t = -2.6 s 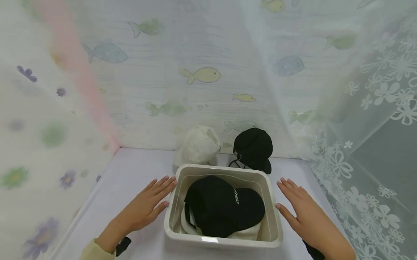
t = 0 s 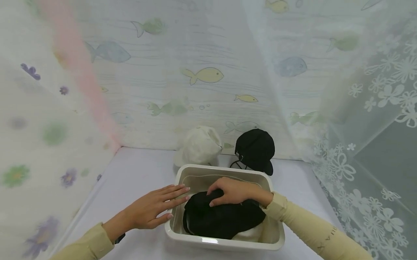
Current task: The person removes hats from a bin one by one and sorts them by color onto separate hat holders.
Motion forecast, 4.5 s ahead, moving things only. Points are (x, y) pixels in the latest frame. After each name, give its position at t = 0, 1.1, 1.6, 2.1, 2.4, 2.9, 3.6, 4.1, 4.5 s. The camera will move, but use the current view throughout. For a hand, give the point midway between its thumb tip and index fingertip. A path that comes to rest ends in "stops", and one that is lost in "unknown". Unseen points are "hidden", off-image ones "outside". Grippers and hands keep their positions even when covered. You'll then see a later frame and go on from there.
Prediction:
black baseball cap: (220, 214) (227, 209) (229, 199) (236, 187) (244, 176) (260, 158) (274, 140) (284, 130) (282, 130)
right hand: (206, 201) (226, 190) (237, 180) (247, 167) (255, 157) (274, 139) (285, 122) (296, 112) (292, 112)

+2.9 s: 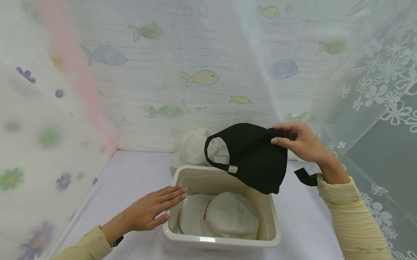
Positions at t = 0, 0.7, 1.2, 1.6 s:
black baseball cap: (253, 155) (267, 139) (276, 128) (274, 129)
right hand: (266, 137) (277, 121) (287, 112) (284, 112)

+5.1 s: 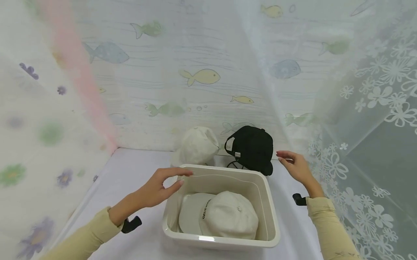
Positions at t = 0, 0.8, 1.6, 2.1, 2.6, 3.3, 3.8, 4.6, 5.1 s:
left hand: (187, 178) (225, 142) (231, 139) (230, 143) (230, 137) (232, 144) (228, 139) (226, 146) (226, 146)
right hand: (275, 155) (274, 165) (273, 165) (276, 163) (277, 160) (277, 159) (278, 160) (275, 163) (275, 164)

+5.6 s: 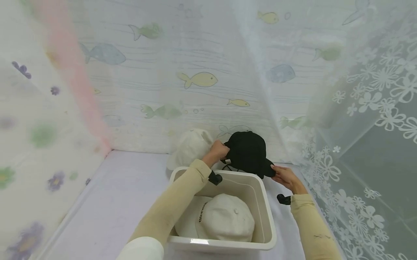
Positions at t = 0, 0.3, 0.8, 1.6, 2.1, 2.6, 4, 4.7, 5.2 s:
left hand: (224, 149) (221, 148) (222, 143) (217, 170) (224, 196) (231, 208) (233, 216) (230, 213) (231, 202)
right hand: (270, 167) (271, 165) (277, 161) (261, 189) (260, 221) stops

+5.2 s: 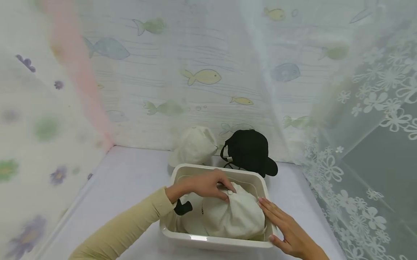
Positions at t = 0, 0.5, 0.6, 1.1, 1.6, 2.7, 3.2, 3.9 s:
white baseball cap: (223, 212) (221, 206) (223, 204) (220, 182) (214, 155) (194, 137) (195, 142) (195, 144)
left hand: (230, 199) (226, 188) (226, 184) (219, 156) (209, 129) (193, 114) (196, 122) (196, 126)

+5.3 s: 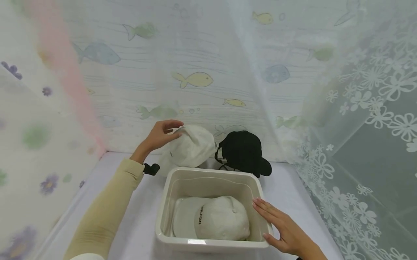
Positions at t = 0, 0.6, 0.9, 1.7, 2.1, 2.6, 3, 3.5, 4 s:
left hand: (181, 129) (156, 148) (152, 160) (157, 166) (155, 158) (155, 160) (156, 163) (159, 164) (166, 168)
right hand: (255, 219) (239, 183) (226, 149) (209, 137) (210, 132) (208, 140) (207, 141) (207, 141) (207, 146)

